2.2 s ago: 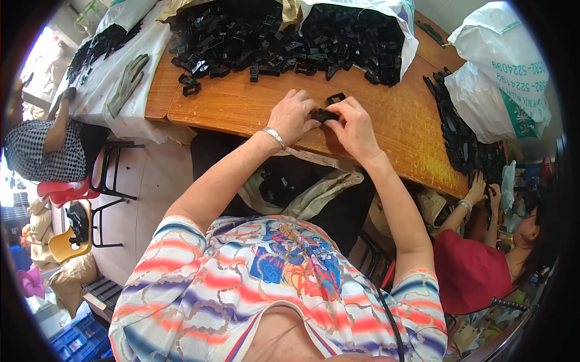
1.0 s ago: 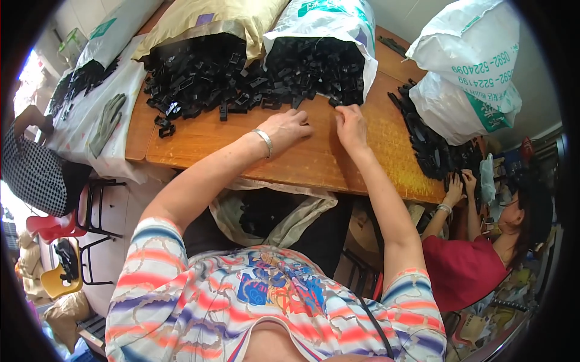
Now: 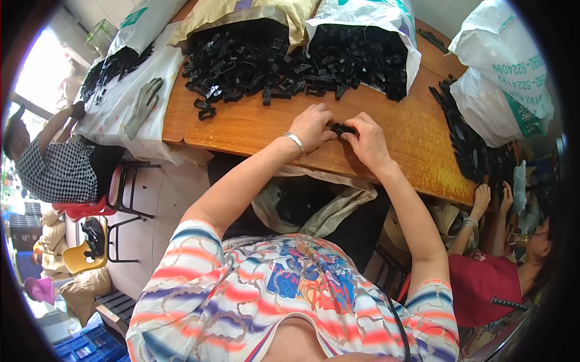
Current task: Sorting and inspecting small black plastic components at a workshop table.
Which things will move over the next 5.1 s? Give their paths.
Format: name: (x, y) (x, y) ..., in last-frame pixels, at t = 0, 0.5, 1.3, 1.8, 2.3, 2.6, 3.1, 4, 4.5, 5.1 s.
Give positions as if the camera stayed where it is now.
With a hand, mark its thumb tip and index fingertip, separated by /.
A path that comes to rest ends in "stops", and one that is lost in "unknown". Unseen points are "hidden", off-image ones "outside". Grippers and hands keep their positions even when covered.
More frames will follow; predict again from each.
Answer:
black plastic buckle frame: hidden hidden (340, 126) (333, 124) (333, 123) (333, 123) (327, 123) hidden hidden hidden
black plastic buckle insert: hidden hidden hidden (353, 123) (359, 127) (360, 124) (333, 125) hidden hidden hidden
black plastic buckle insert: hidden hidden hidden (357, 99) (357, 99) (357, 99) (357, 99) (357, 99) (357, 102) (353, 113)
left hand: (332, 135)/(332, 123) (327, 131)/(329, 123) (331, 127)/(335, 123) (324, 132)/(329, 114) (327, 129)/(327, 116) (325, 127)/(323, 115) (325, 128)/(323, 118) (271, 98)/(267, 85) (307, 119)/(308, 115) (313, 129)/(313, 115)
right hand: (345, 133)/(347, 124) (343, 137)/(339, 123) (360, 88)/(356, 79) (350, 126)/(356, 116) (360, 119)/(359, 123) (361, 127)/(365, 120) (337, 131)/(337, 120) (302, 193)/(299, 180) (364, 103)/(360, 96) (354, 110)/(359, 111)

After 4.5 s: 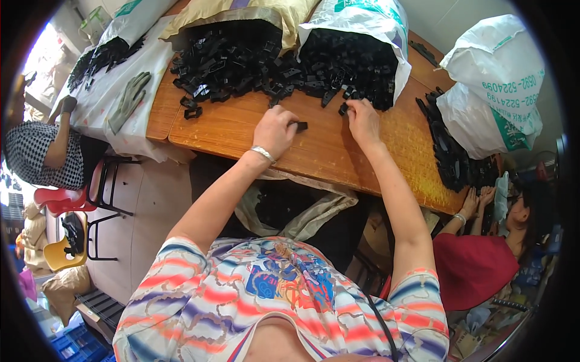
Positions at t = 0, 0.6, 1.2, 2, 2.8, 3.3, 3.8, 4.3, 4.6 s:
black plastic buckle insert: (343, 109) (339, 120) (311, 126) (300, 159) hidden hidden hidden hidden hidden
black plastic buckle frame: (299, 127) (303, 127) (300, 127) (297, 156) hidden hidden hidden hidden hidden
black plastic buckle insert: hidden hidden hidden hidden hidden (360, 103) (345, 117) (340, 130) (326, 128)
left hand: (293, 123)/(294, 119) (299, 133)/(299, 120) (297, 134)/(295, 123) (292, 147)/(296, 139) (299, 122)/(297, 119) (299, 142)/(300, 128) (296, 140)/(296, 129) (299, 140)/(300, 128) (300, 138)/(300, 126)
right hand: (350, 111)/(347, 103) (340, 117)/(345, 117) (310, 130)/(309, 121) (305, 163)/(305, 153) (323, 100)/(320, 91) (357, 110)/(364, 102) (347, 121)/(352, 113) (342, 126)/(345, 118) (326, 134)/(327, 123)

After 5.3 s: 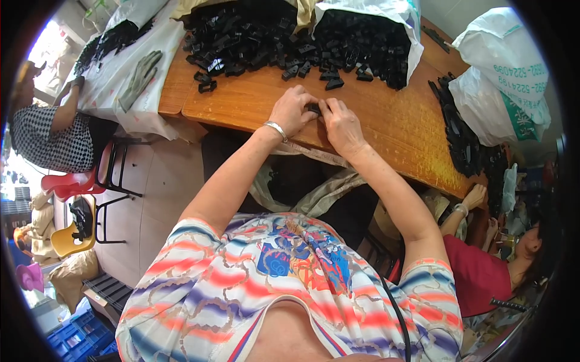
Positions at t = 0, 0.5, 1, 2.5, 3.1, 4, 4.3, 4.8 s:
black plastic buckle frame: (334, 84) (331, 84) (331, 109) hidden hidden hidden hidden hidden
black plastic buckle frame: hidden hidden (328, 78) (331, 78) (328, 100) (317, 98) (306, 145) hidden
black plastic buckle insert: hidden hidden hidden hidden (352, 97) (323, 101) (311, 149) hidden
left hand: (313, 113)/(314, 103) (326, 86)/(329, 75) (327, 109)/(326, 99) (326, 82)/(330, 73) (323, 98)/(321, 93) (316, 104)/(319, 93) (293, 81)/(289, 72) (300, 102)/(299, 97)
right hand: (326, 116)/(322, 103) (320, 144)/(318, 133) (362, 83)/(362, 72) (360, 93)/(359, 84) (351, 106)/(360, 98) (332, 109)/(324, 94) (314, 154)/(311, 140) (357, 79)/(351, 72)

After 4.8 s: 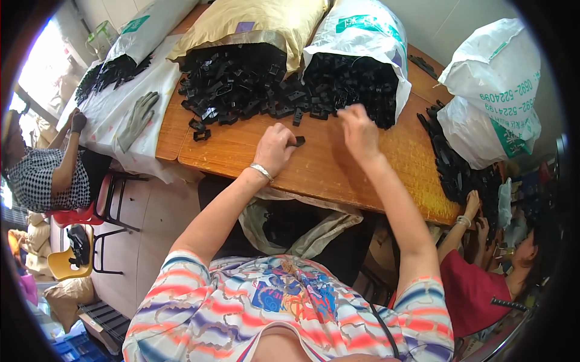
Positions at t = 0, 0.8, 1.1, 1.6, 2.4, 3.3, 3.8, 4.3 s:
black plastic buckle insert: hidden (317, 147) (316, 146) (306, 152) hidden hidden hidden hidden
black plastic buckle frame: hidden hidden hidden hidden (311, 127) (307, 152) (306, 164) hidden
black plastic buckle insert: hidden hidden hidden (344, 119) (345, 121) (318, 154) (310, 167) hidden
left hand: (292, 147)/(291, 142) (298, 152)/(297, 142) (299, 154)/(297, 144) (298, 152)/(298, 144) (303, 138)/(309, 137) (305, 159)/(303, 147) (297, 154)/(303, 147) (283, 114)/(286, 114)
right hand: (347, 121)/(341, 114) (313, 151)/(314, 143) (313, 151)/(315, 144) (314, 158)/(311, 148) (344, 129)/(346, 120) (317, 156)/(314, 148) (317, 171)/(313, 161) (314, 184)/(315, 181)

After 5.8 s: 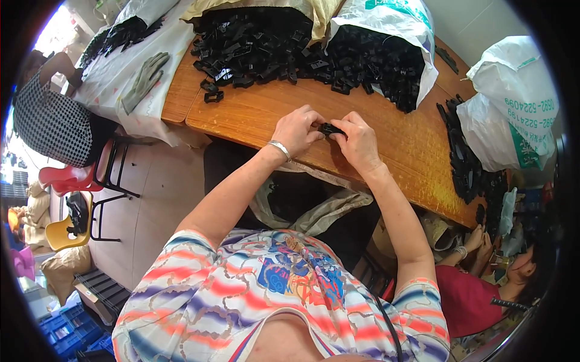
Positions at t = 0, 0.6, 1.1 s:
black plastic buckle frame: (324, 129) (310, 169) hidden
black plastic buckle insert: (337, 130) (316, 173) hidden
left hand: (321, 133)/(320, 123) (304, 103)/(316, 95) (323, 93)/(324, 82)
right hand: (334, 133)/(333, 121) (315, 179)/(317, 165) (354, 129)/(354, 126)

